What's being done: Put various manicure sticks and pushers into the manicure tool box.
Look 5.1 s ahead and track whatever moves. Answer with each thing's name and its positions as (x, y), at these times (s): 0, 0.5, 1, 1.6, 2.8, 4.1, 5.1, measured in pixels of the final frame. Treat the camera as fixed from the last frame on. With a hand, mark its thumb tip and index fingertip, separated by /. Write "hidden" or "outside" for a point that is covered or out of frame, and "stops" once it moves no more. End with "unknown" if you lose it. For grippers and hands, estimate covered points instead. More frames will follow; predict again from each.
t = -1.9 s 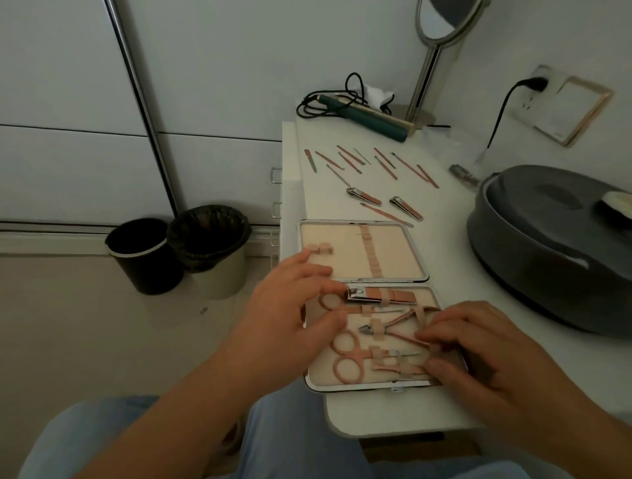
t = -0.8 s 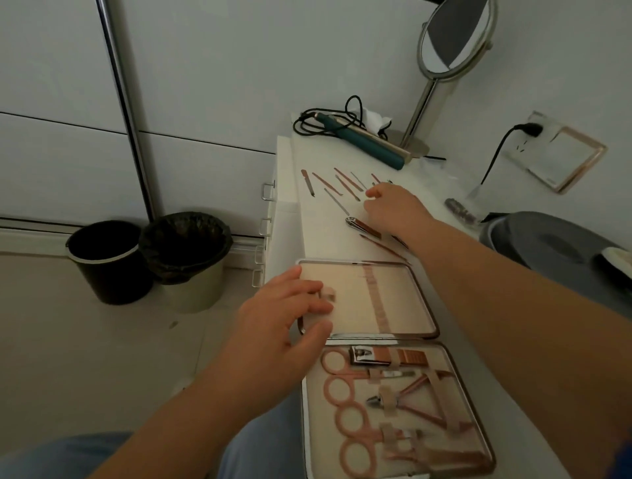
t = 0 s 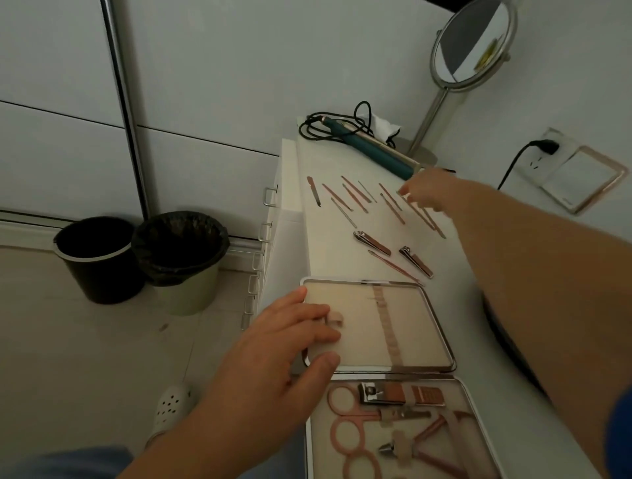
pink-handled metal nail file: (314, 191) (314, 191) (314, 191) (294, 188) (389, 312) (386, 323) (351, 356)
thin silver manicure stick: (344, 212) (344, 212) (344, 212) hidden (310, 227) (384, 318) (341, 335)
left hand: (340, 361)/(349, 337) (340, 360)/(351, 339) (339, 356)/(345, 330) (342, 358)/(350, 328) (315, 207)/(312, 219) (392, 311)/(374, 320) (348, 346)/(337, 351)
right hand: (411, 192)/(398, 187) (428, 184)/(410, 181) (297, 191)/(324, 198) (307, 188)/(311, 198) (408, 318)/(402, 323) (400, 320)/(404, 312) (408, 318)/(406, 321)

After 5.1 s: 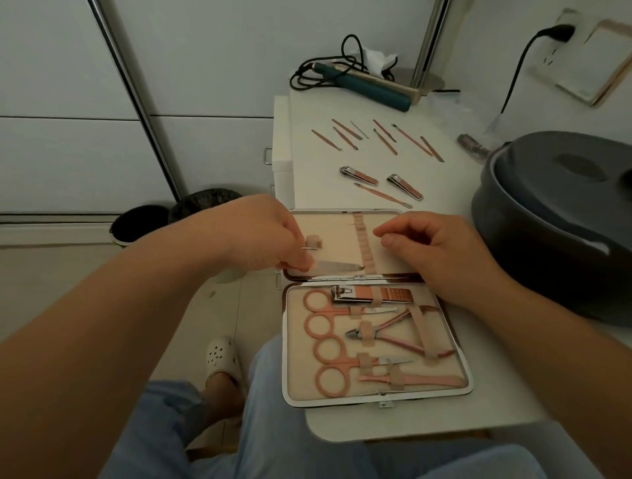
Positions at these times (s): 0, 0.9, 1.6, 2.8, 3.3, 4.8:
pink-handled metal nail file: (321, 268) (330, 271) (339, 272) (342, 273) (351, 273) (368, 274)
thin silver manicure stick: (304, 248) (314, 226) (310, 220) (297, 228) (319, 234) (350, 238)
left hand: (318, 260)/(307, 264) (340, 260)/(334, 256) (343, 261)/(310, 248) (321, 270)/(304, 265) (340, 265)/(322, 263) (364, 245)/(362, 227)
right hand: (377, 231)/(370, 232) (375, 237)/(368, 241) (373, 238)/(366, 241) (372, 242)/(368, 245) (371, 240)/(366, 245) (352, 234)/(338, 231)

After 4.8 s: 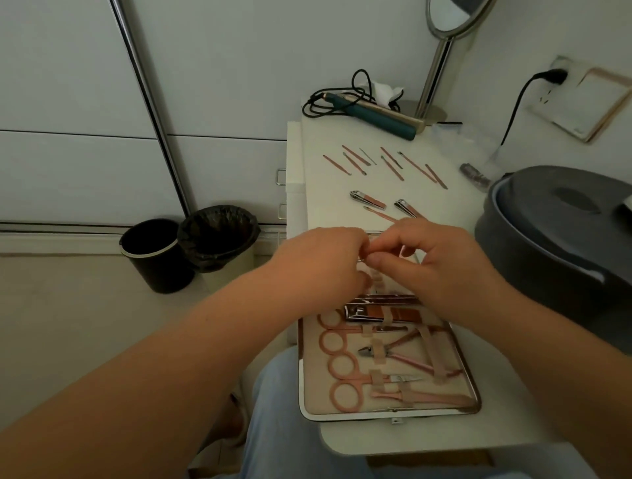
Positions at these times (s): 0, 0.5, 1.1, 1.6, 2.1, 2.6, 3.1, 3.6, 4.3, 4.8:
thin silver manicure stick: (363, 259) (399, 246) (395, 247) (398, 234) (397, 216) (389, 239) (393, 246) (392, 246) (387, 247) (382, 246)
left hand: (375, 266)/(373, 248) (356, 245)/(361, 230) (357, 250)/(367, 226) (359, 248)/(368, 229) (378, 234)/(376, 247) (358, 231)/(364, 230) (359, 248)/(371, 230) (360, 250)/(376, 231) (360, 249)/(378, 230) (357, 250)/(369, 231)
right hand: (367, 255)/(354, 252) (418, 238)/(418, 246) (415, 238)/(414, 247) (406, 232)/(399, 232) (379, 226)/(370, 226) (410, 235)/(409, 239) (414, 237)/(413, 243) (406, 234)/(398, 235) (393, 240)/(387, 235) (386, 234)/(386, 236)

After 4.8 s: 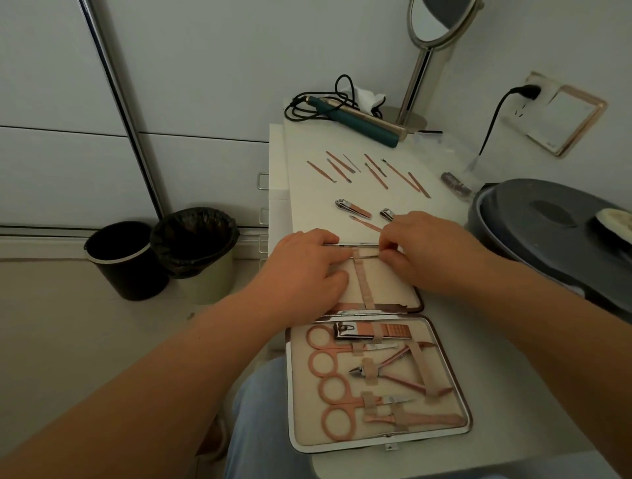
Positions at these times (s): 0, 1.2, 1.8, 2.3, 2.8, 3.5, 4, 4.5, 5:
open manicure tool case: (367, 337) (367, 337) (367, 337) (367, 337) (367, 337) (367, 337) (367, 337) (366, 337) (350, 347)
thin silver manicure stick: (369, 257) (353, 258) stops
flat pink cuticle pusher: (341, 162) (341, 162) (341, 162) (341, 162) (341, 162) (343, 170) (340, 155) (402, 289) (401, 312)
left hand: (345, 263)/(357, 243) (316, 271)/(329, 247) (306, 272)/(318, 256) (300, 272)/(317, 259) (299, 272)/(317, 257) (299, 272)/(316, 256) (302, 274)/(316, 261) (303, 272)/(321, 260) (317, 280)/(326, 247)
right hand: (374, 245)/(373, 247) (377, 256)/(372, 254) (352, 191)/(348, 192) (359, 175)/(343, 167) (365, 169)/(348, 157) (359, 173)/(365, 173) (345, 171)/(344, 179) (428, 298)/(421, 303) (423, 308)/(415, 319)

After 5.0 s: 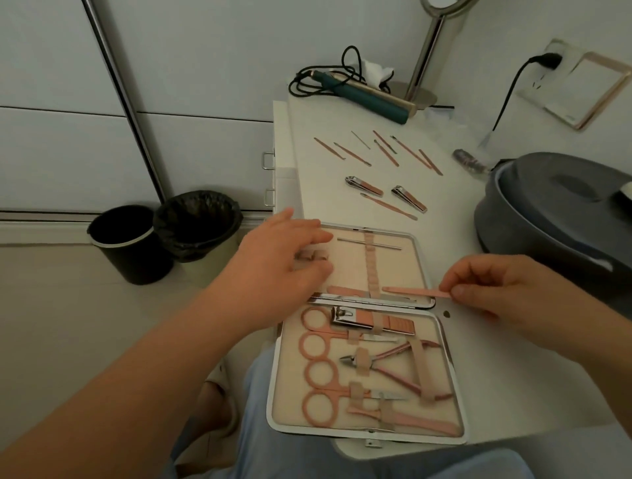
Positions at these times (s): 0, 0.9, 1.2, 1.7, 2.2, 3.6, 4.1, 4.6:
flat pink cuticle pusher: (417, 291) (391, 289) (377, 290) (376, 291) (375, 285) stops
left hand: (332, 259)/(340, 225) (358, 293)/(378, 276) (361, 294)/(382, 277) (359, 292)/(373, 273) (358, 285)/(364, 269) (338, 277)/(333, 274) (331, 279)/(330, 278) (340, 277)/(335, 275)
right hand: (440, 287)/(433, 297) (402, 286)/(409, 293) (373, 282)/(382, 291) (391, 288)/(388, 292) (403, 267)/(390, 270) unknown

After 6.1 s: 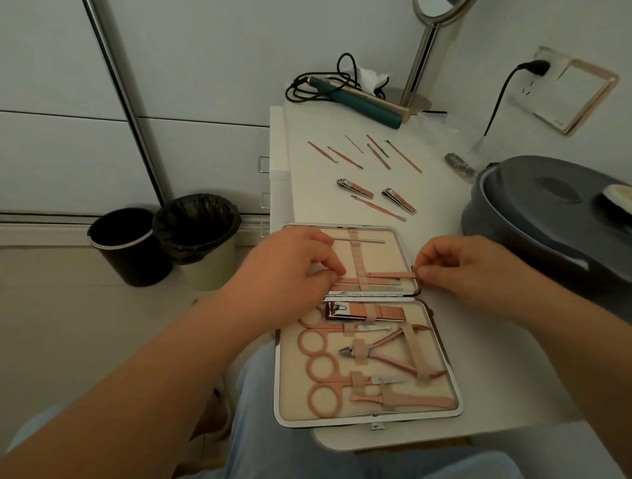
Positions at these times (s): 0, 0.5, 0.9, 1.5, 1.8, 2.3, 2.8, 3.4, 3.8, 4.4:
flat pink chisel-tip manicure tool: (393, 275) (379, 271) (386, 271) (384, 270) (382, 271) (370, 273) (367, 273) (364, 273) stops
left hand: (337, 271)/(351, 272) (337, 266)/(362, 260) (335, 269)/(362, 266) (336, 266)/(362, 261) (346, 273)/(367, 265) (342, 269)/(362, 262) (346, 268)/(358, 262) (339, 263)/(359, 260) (318, 262)/(340, 255) (298, 260)/(331, 249)
right hand: (409, 270)/(409, 276) (386, 262)/(387, 267) (427, 255)/(427, 271) (403, 256)/(421, 280) (392, 251)/(398, 252) (373, 264)/(379, 273) (373, 264)/(377, 271) (375, 271)/(375, 273) (378, 254)/(379, 257) (387, 161)/(386, 161)

